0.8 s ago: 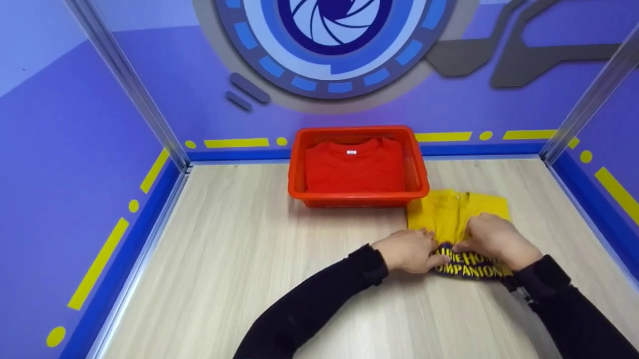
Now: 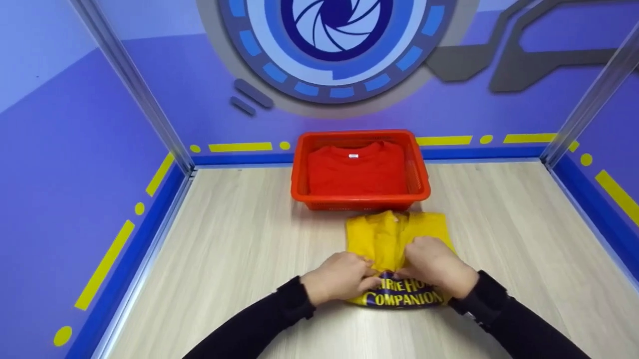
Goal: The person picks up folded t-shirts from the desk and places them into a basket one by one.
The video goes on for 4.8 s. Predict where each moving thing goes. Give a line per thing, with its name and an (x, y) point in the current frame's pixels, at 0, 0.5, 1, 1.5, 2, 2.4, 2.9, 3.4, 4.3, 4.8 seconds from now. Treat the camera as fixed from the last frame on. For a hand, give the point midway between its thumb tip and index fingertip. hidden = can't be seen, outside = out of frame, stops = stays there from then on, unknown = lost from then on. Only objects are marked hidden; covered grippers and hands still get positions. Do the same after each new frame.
yellow printed t-shirt: (398, 257) (372, 255) (374, 256) (375, 256) (375, 257) (374, 254) (369, 251) (367, 234) (361, 183) (358, 180)
left hand: (380, 283) (346, 269) unknown
right hand: (408, 275) (395, 255) unknown

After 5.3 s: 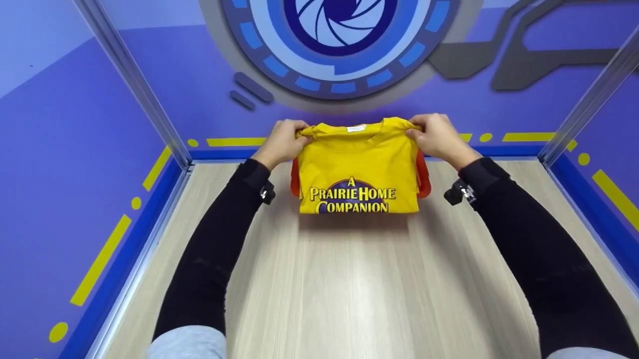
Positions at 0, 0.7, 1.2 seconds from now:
left hand: (317, 140) (321, 155) (323, 155)
right hand: (407, 134) (403, 154) (402, 155)

